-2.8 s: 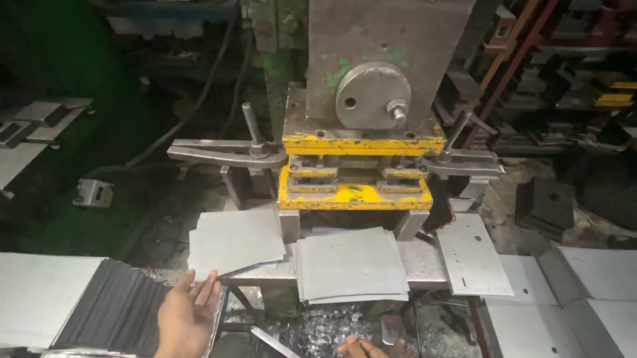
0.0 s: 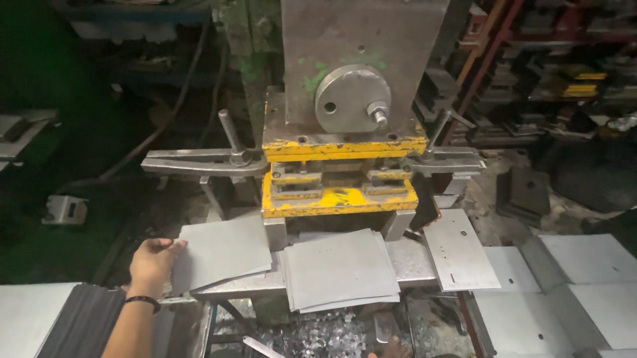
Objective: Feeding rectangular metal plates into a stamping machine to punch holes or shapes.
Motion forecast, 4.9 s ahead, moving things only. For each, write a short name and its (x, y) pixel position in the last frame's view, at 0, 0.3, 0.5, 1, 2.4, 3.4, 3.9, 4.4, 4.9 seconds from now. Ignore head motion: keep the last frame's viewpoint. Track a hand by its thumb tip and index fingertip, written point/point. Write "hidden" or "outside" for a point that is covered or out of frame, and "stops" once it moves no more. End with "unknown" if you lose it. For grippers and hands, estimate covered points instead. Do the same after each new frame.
rectangular grey metal plate: (223, 252) (223, 254) (222, 256) (221, 258) (222, 262) (222, 251) (224, 268) (192, 255) (353, 216)
left hand: (184, 243)/(169, 245) (183, 246)/(173, 245) (182, 248)/(171, 248) (181, 249)/(170, 246) (182, 254)/(171, 250) (178, 222)/(158, 209) (203, 285)/(156, 270) (149, 288)/(164, 288) (320, 229)/(331, 236)

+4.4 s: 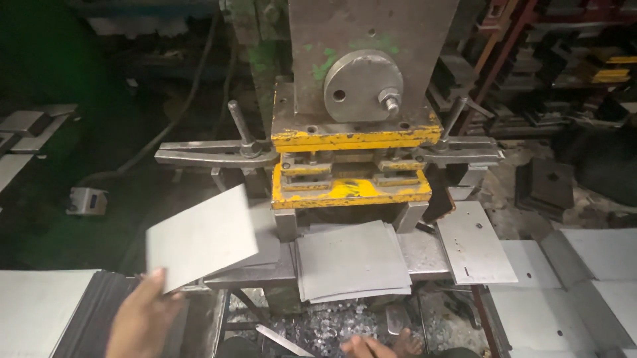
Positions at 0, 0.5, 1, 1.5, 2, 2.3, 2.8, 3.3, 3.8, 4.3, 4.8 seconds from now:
rectangular grey metal plate: (201, 239) (355, 200) (352, 189) (343, 175) (342, 176) (342, 175) (336, 176) (360, 218) (356, 261) (336, 267) (336, 267)
rectangular grey metal plate: hidden (224, 245) (224, 245) (224, 245) (224, 245) (224, 245) (224, 245) (224, 245) (246, 222) (354, 232) (351, 182)
left hand: (160, 269)/(174, 269) (322, 212)/(334, 219) (291, 203)/(303, 208) (276, 234)/(262, 222) (298, 269)/(263, 229) (298, 265)/(263, 228) (297, 269)/(263, 232) (289, 265)/(263, 230) (236, 228)/(232, 220) (288, 233)/(287, 232) (285, 216)/(293, 213)
right hand: (364, 348)/(367, 337) (360, 222)/(352, 228) (348, 204)/(341, 209) (351, 174)/(345, 180) (350, 173)/(346, 183) (351, 173)/(346, 182) (349, 161)/(350, 166) (372, 252)/(371, 271) (362, 294)/(362, 319) (330, 300)/(324, 285) (351, 185)/(346, 190)

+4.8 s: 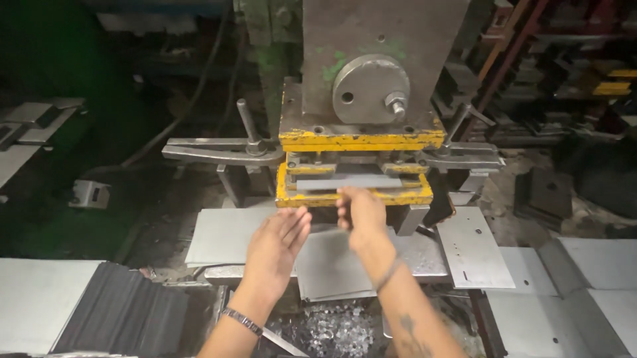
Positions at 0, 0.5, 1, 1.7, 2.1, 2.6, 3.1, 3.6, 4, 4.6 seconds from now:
rectangular grey metal plate: (348, 183) (342, 175) (339, 175) (342, 173) (350, 211) (334, 266) stops
rectangular grey metal plate: (229, 236) (229, 236) (226, 242) (231, 275) (208, 276) (335, 228) (354, 179) (339, 176) stops
rectangular grey metal plate: hidden hidden hidden (221, 231) (221, 231) (221, 231) (221, 231) (221, 231) (232, 239) (227, 237)
left hand: (283, 214)/(291, 212) (259, 218)/(258, 217) (275, 279)/(263, 249) (174, 275)/(185, 276) (146, 273)/(155, 275) (285, 243)/(296, 236) (287, 221)/(297, 213) (246, 225)/(248, 221) (270, 291)/(260, 251) (252, 273)/(257, 243)
right hand: (349, 186)/(343, 190) (350, 175)/(345, 178) (348, 175)/(343, 182) (353, 171)/(353, 173) (360, 246)/(359, 255) (346, 285)/(340, 275) (341, 181)/(339, 183) (346, 176)/(345, 182) stops

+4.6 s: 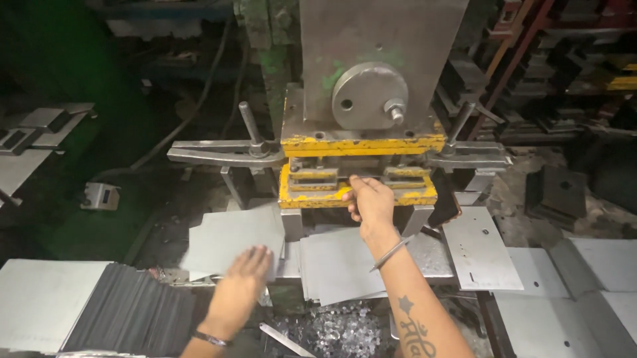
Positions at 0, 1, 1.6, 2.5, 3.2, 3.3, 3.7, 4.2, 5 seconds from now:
rectangular grey metal plate: (345, 179) (356, 260) (339, 268) (339, 268) (339, 268) (339, 268) (339, 268) (339, 268) hidden
rectangular grey metal plate: (232, 244) (222, 254) (361, 236) (342, 181) (345, 180) (344, 179) (344, 178) (340, 180) (342, 269)
rectangular grey metal plate: hidden hidden (225, 249) (225, 249) (225, 249) (225, 249) (240, 245) (240, 249) (349, 232)
left hand: (259, 277)/(264, 247) (247, 284)/(256, 256) (298, 228)/(307, 230) (266, 227)/(275, 225) (295, 274)/(264, 236) (298, 280)/(263, 238) (258, 255)/(231, 237) (193, 283)/(198, 281) (288, 252)/(297, 250)
right hand: (353, 177)/(352, 185) (366, 291)/(361, 299) (334, 288)/(334, 261) (349, 180)/(348, 189) (357, 174)/(351, 181) (358, 177)/(357, 178) (362, 172)/(355, 180) (357, 175)/(357, 180) (351, 279)/(345, 278)

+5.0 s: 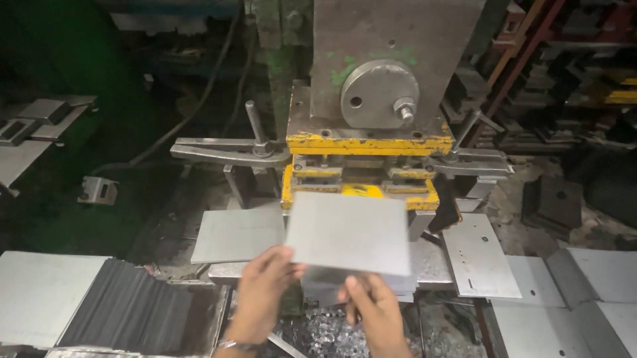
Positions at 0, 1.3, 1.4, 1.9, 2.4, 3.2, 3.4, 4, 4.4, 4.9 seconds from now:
rectangular grey metal plate: (348, 234) (350, 182) (351, 181) (350, 182) (351, 182) (352, 183) (351, 182) (343, 266) stops
rectangular grey metal plate: (239, 236) (237, 240) (237, 247) (235, 247) (235, 247) (238, 246) (238, 248) (264, 266) (369, 208) (353, 180)
left hand: (287, 251)/(296, 250) (287, 282)/(268, 244) (271, 296)/(265, 257) (256, 299)/(262, 257) (256, 296)/(261, 256) (266, 294)/(265, 254) (270, 296)/(265, 257) (215, 220)/(219, 225) (310, 222)/(313, 221) (275, 230)/(282, 227)
right hand: (349, 281)/(343, 280) (358, 180)/(355, 187) (359, 179)/(356, 187) (359, 179)/(354, 186) (359, 179)/(354, 187) (357, 178)/(360, 188) (359, 178)/(357, 184) (349, 319)/(344, 339) (357, 237)/(351, 242) (349, 184)/(349, 189)

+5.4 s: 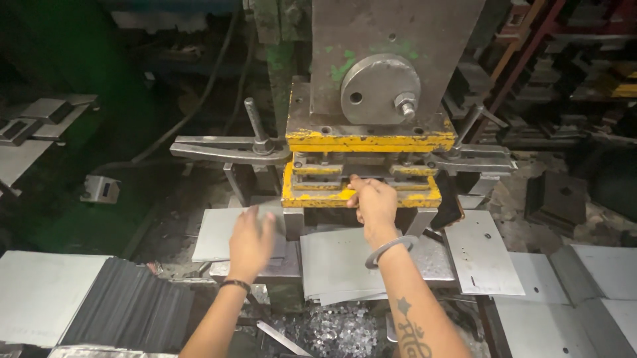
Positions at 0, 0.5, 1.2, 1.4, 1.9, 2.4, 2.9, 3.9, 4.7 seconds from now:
rectangular grey metal plate: (348, 179) (344, 179) (348, 176) (352, 200) (352, 265) stops
rectangular grey metal plate: (223, 235) (234, 240) (244, 240) (239, 249) (235, 247) (299, 230) (355, 187) (354, 180) (370, 200)
rectangular grey metal plate: hidden hidden hidden hidden hidden (223, 251) (223, 251) (241, 241) (242, 238)
left hand: (268, 218)/(256, 209) (290, 282)/(267, 245) (194, 269)/(197, 270) (188, 292)/(197, 289) (193, 298)/(201, 294) (232, 265)/(246, 259) (292, 214)/(304, 212) (271, 259)/(260, 235) (264, 260)/(253, 235)
right hand: (354, 178)/(353, 189) (354, 177)/(353, 187) (366, 171)/(358, 173) (364, 218)/(358, 224) (367, 307)/(358, 329) (343, 314)/(336, 301) (359, 192)/(355, 198) (367, 176)/(360, 182) (366, 218)/(365, 225)

